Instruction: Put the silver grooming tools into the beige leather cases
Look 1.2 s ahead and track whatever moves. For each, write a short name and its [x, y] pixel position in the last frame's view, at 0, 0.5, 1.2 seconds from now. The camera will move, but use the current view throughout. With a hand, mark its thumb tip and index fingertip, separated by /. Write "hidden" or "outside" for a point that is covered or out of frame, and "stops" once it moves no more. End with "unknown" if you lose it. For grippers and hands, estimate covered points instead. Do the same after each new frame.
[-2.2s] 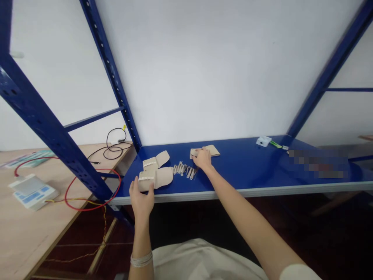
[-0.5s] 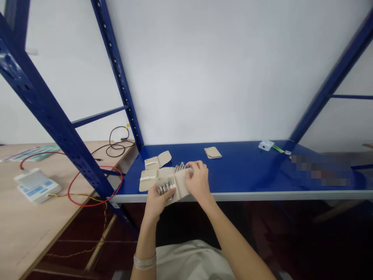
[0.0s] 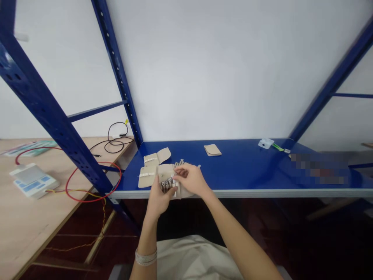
right hand: [174, 177]/[174, 172] [173, 176]/[173, 176] [192, 159]/[192, 158]

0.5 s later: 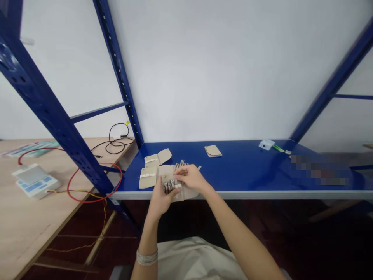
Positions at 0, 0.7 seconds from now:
right hand: [174, 177]/[174, 177] [192, 160]/[193, 159]

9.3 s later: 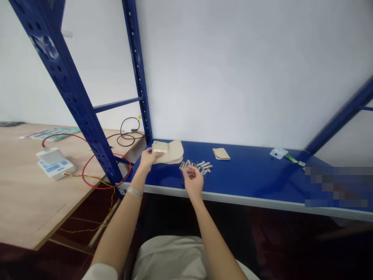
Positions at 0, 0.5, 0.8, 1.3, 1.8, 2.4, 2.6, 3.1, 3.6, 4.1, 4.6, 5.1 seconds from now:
beige leather case: [167, 150] [167, 153] [166, 154] [158, 159] [158, 153] [167, 175] stops
beige leather case: [169, 159] hidden hidden hidden [154, 160] stops
bunch of silver grooming tools: [197, 166] [197, 166] [197, 166] [197, 166] [197, 166] [197, 166] [193, 167] [194, 168] [194, 168] [190, 162] [185, 159] [189, 157]
right hand: [184, 169]/[187, 167] [186, 171]/[187, 170] [187, 171]/[187, 170] [187, 170]/[186, 170] [189, 168]/[187, 165] [189, 161]/[188, 156] [193, 167]/[205, 157] [179, 163]/[193, 155] [185, 162]/[189, 152] [184, 164]/[193, 156] [179, 161]/[177, 156] [180, 164]/[177, 162]

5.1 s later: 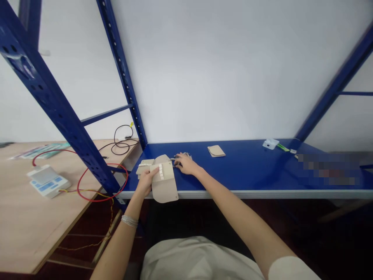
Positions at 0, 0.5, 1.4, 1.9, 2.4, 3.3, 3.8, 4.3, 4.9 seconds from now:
beige leather case: [164, 179] [164, 179] [170, 176] [171, 177] [173, 179] stops
slim silver grooming tool: hidden [177, 159] [180, 158] [178, 163] [175, 166] stops
left hand: [160, 168]/[161, 168] [160, 168]/[161, 169] [167, 165]/[167, 164] unknown
right hand: [177, 166]/[174, 164] [178, 161]/[178, 160] [181, 159]/[183, 156] [178, 165]/[179, 161] [175, 167]/[175, 166] [175, 168]/[175, 169] stops

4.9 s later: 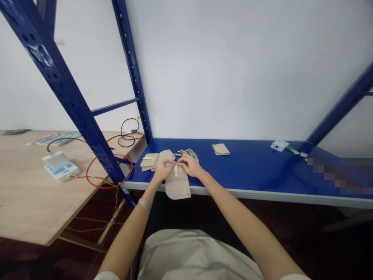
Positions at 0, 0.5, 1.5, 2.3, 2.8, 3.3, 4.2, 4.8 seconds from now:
left hand: [175, 164]/[175, 164] [175, 165]/[176, 163] [175, 164]/[175, 162] [175, 168]/[177, 165] [174, 165]/[175, 162] [172, 164]/[172, 159] [167, 162]/[167, 158] [167, 162]/[167, 158]
right hand: [179, 163]/[177, 164] [179, 163]/[177, 164] [179, 161]/[179, 160] [187, 161]/[184, 159] [186, 159]/[183, 159] [186, 156]/[184, 156] [196, 157]/[194, 153] [190, 158]/[191, 158]

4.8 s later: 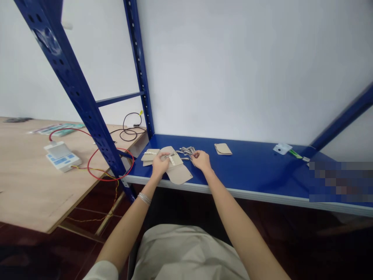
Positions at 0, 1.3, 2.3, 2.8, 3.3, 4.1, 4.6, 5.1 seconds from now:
silver nail clipper: [194, 155] [182, 155] [179, 160] [179, 160] [178, 161] [176, 159] [176, 160] [176, 162]
right hand: [191, 156]/[192, 156] [186, 152]/[187, 150] [183, 158]/[181, 159] [181, 159]/[179, 159] [180, 160]/[178, 160] [179, 159]/[177, 159] [181, 157]/[181, 156] [197, 159]/[196, 156]

